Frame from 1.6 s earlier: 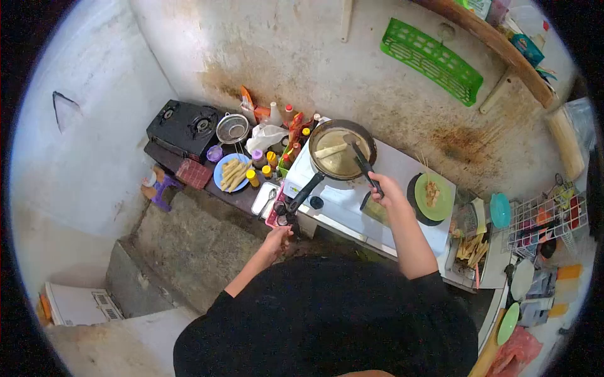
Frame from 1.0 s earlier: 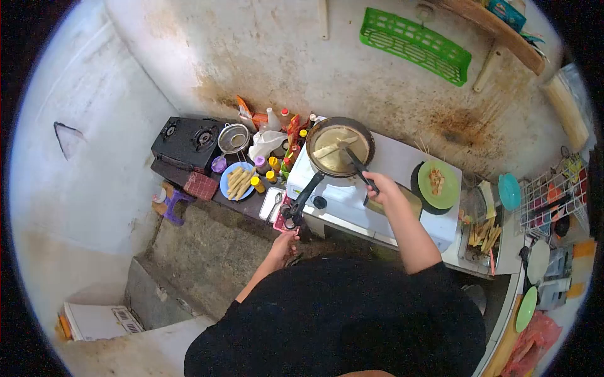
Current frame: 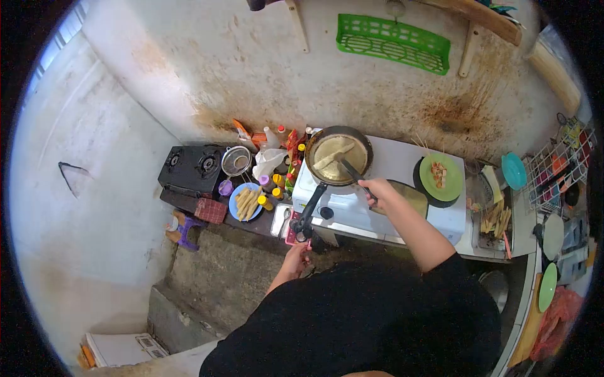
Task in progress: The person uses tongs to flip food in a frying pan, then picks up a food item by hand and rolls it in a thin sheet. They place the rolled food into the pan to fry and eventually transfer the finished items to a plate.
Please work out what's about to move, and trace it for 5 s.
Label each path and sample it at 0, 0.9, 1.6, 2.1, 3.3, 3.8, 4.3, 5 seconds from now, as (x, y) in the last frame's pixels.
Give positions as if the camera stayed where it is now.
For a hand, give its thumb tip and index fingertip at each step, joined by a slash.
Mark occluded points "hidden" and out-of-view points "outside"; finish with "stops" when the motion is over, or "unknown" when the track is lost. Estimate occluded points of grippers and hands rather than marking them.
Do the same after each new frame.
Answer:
black-handled metal tongs: (355, 175) (360, 175) (362, 172) (346, 178) (338, 175) (351, 181) (362, 178) (360, 171)
right hand: (359, 182)/(364, 187) (365, 181)/(370, 187) (369, 176)/(372, 181) (356, 183)/(360, 188) (347, 178)/(352, 185) (358, 187)/(361, 194) (367, 179)/(369, 185) (364, 172)/(367, 179)

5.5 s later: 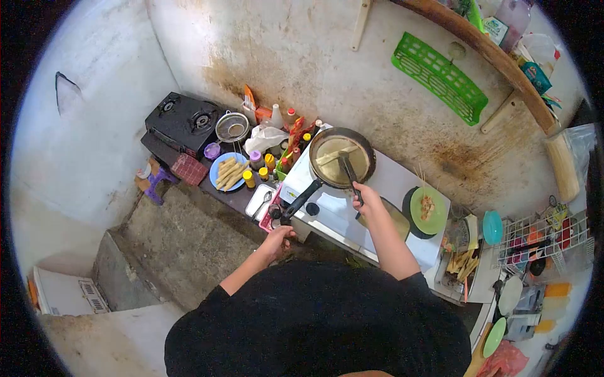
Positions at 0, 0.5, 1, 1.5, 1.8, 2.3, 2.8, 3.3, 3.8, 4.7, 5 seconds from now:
black-handled metal tongs: (350, 175) (359, 168) (354, 163) (359, 181) (360, 183) (362, 182) (370, 184) (369, 184) (378, 190) (349, 184) (345, 189)
left hand: (290, 228)/(292, 230) (283, 232)/(285, 233) (284, 232)/(287, 233) (283, 233)/(286, 234) (287, 230)/(289, 233) (278, 226)/(281, 230) (280, 231)/(283, 235) (283, 236)/(286, 238) (314, 251)/(316, 253) (279, 204)/(284, 207) (291, 209)/(296, 210)
right hand: (354, 182)/(356, 188) (366, 184)/(370, 187) (369, 182)/(373, 180) (372, 199)/(377, 190) (366, 204)/(374, 192) (368, 205)/(377, 196) (375, 209)/(383, 198) (374, 211)/(382, 198) (382, 215)/(392, 200) (345, 207)/(361, 200) (339, 211)/(357, 204)

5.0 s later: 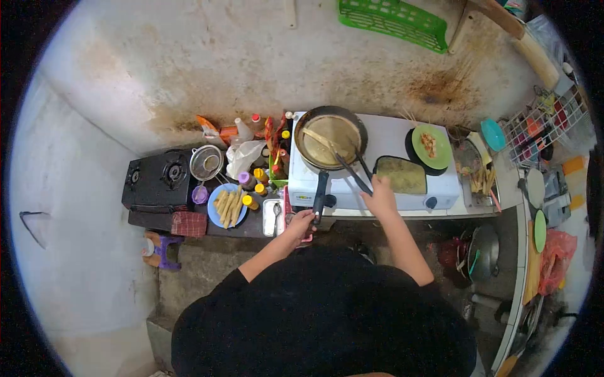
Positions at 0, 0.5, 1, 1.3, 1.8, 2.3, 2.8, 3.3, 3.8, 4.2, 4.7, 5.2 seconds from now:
black-handled metal tongs: (357, 170) (350, 160) (361, 158) (360, 160) (361, 161) (360, 161) (358, 161) (368, 150) (372, 153) (363, 164) (374, 172) (385, 188)
left hand: (313, 214)/(318, 213) (309, 217)/(311, 214) (314, 222)/(309, 218) (314, 223)/(309, 218) (320, 222)/(316, 219) (314, 226)/(310, 221) (315, 227)/(310, 223) (311, 227)/(310, 223) (308, 222)/(298, 215) (376, 188)/(375, 193) (388, 190)/(387, 197) (392, 194)/(393, 202)
right hand: (363, 194)/(375, 178) (362, 180)/(367, 163) (379, 176)/(381, 161) (378, 181)/(380, 163) (373, 182)/(378, 168) (372, 183)/(378, 167) (372, 182)/(377, 167) (380, 172)/(388, 155) (390, 179)/(390, 184) (385, 190)/(379, 195) (395, 200)/(386, 199) (410, 191)/(411, 181)

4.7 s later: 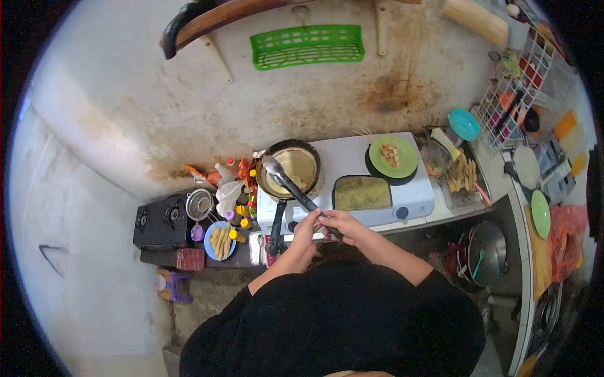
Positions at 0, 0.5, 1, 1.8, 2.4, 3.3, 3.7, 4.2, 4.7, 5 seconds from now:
black-handled metal tongs: (300, 196) (316, 208) (313, 201) (301, 196) (296, 185) (296, 188) (298, 185) (304, 179) (312, 177) (305, 183)
spring roll: (295, 179) (295, 179) (295, 179) (295, 179) (295, 179) (284, 173) stops
left hand: (318, 210)/(321, 216) (325, 213)/(330, 221) (323, 213)/(331, 218) (315, 209)/(319, 213) (292, 219)/(303, 219) (246, 242)/(250, 244) (251, 239)/(254, 243) (258, 236)/(263, 240) (256, 237)/(260, 240) (261, 238)/(265, 239)
right hand: (321, 218)/(318, 219) (366, 206)/(367, 196) (368, 200)/(368, 197) (314, 213)/(314, 213) (314, 203)/(323, 191) (310, 203)/(317, 191) (313, 199)/(321, 190) (316, 193)/(326, 184) (330, 179)/(341, 179) (324, 187)/(335, 186)

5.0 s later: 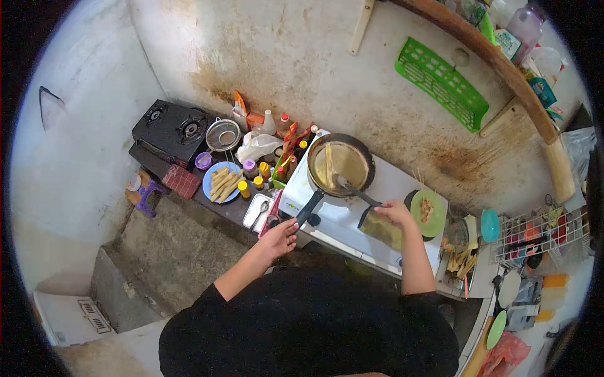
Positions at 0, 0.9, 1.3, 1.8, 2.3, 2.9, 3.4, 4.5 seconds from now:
black-handled metal tongs: (361, 194) (378, 199) (381, 191) (378, 191) (371, 196) (369, 203) (353, 184) (345, 152)
left hand: (294, 220)/(296, 223) (295, 221)/(296, 226) (291, 229)/(292, 234) (289, 235)/(290, 239) (284, 233)/(286, 237) (292, 220)/(293, 223) (280, 212)/(280, 216) (275, 218)/(276, 223)
right hand: (376, 209)/(383, 214) (383, 218)/(396, 211) (398, 199)/(404, 202) (397, 198)/(399, 201) (387, 210)/(392, 211) (382, 218)/(387, 214) (363, 205)/(373, 199) (370, 138)/(366, 135)

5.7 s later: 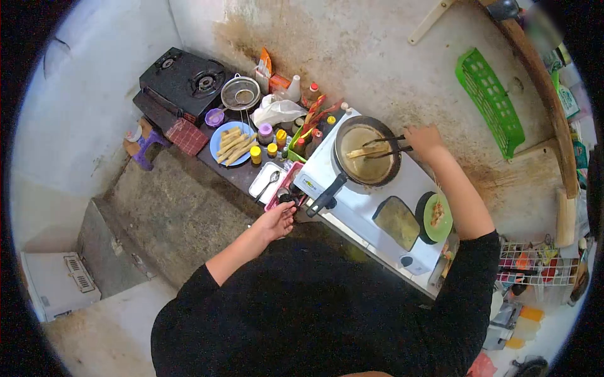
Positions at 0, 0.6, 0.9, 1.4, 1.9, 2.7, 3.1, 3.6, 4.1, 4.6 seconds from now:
black-handled metal tongs: (388, 146) (397, 183) (389, 196) (397, 195) (397, 200) (408, 193) (411, 195) (412, 186) (416, 193) (394, 193)
left hand: (293, 202)/(292, 208) (297, 200)/(296, 205) (308, 201)/(306, 206) (302, 202)/(299, 207) (297, 205)/(298, 209) (301, 217)/(303, 222) (292, 249)/(295, 252) (286, 258)/(287, 260) (314, 220)/(315, 226) (292, 208)/(293, 212)
right hand: (419, 144)/(413, 136) (404, 214)/(417, 203) (390, 223)/(404, 216) (393, 226)/(408, 222) (391, 227)/(405, 225) (408, 222)/(419, 214) (414, 226)/(424, 217) (413, 220)/(425, 209) (415, 226)/(425, 218) (399, 207)/(398, 216)

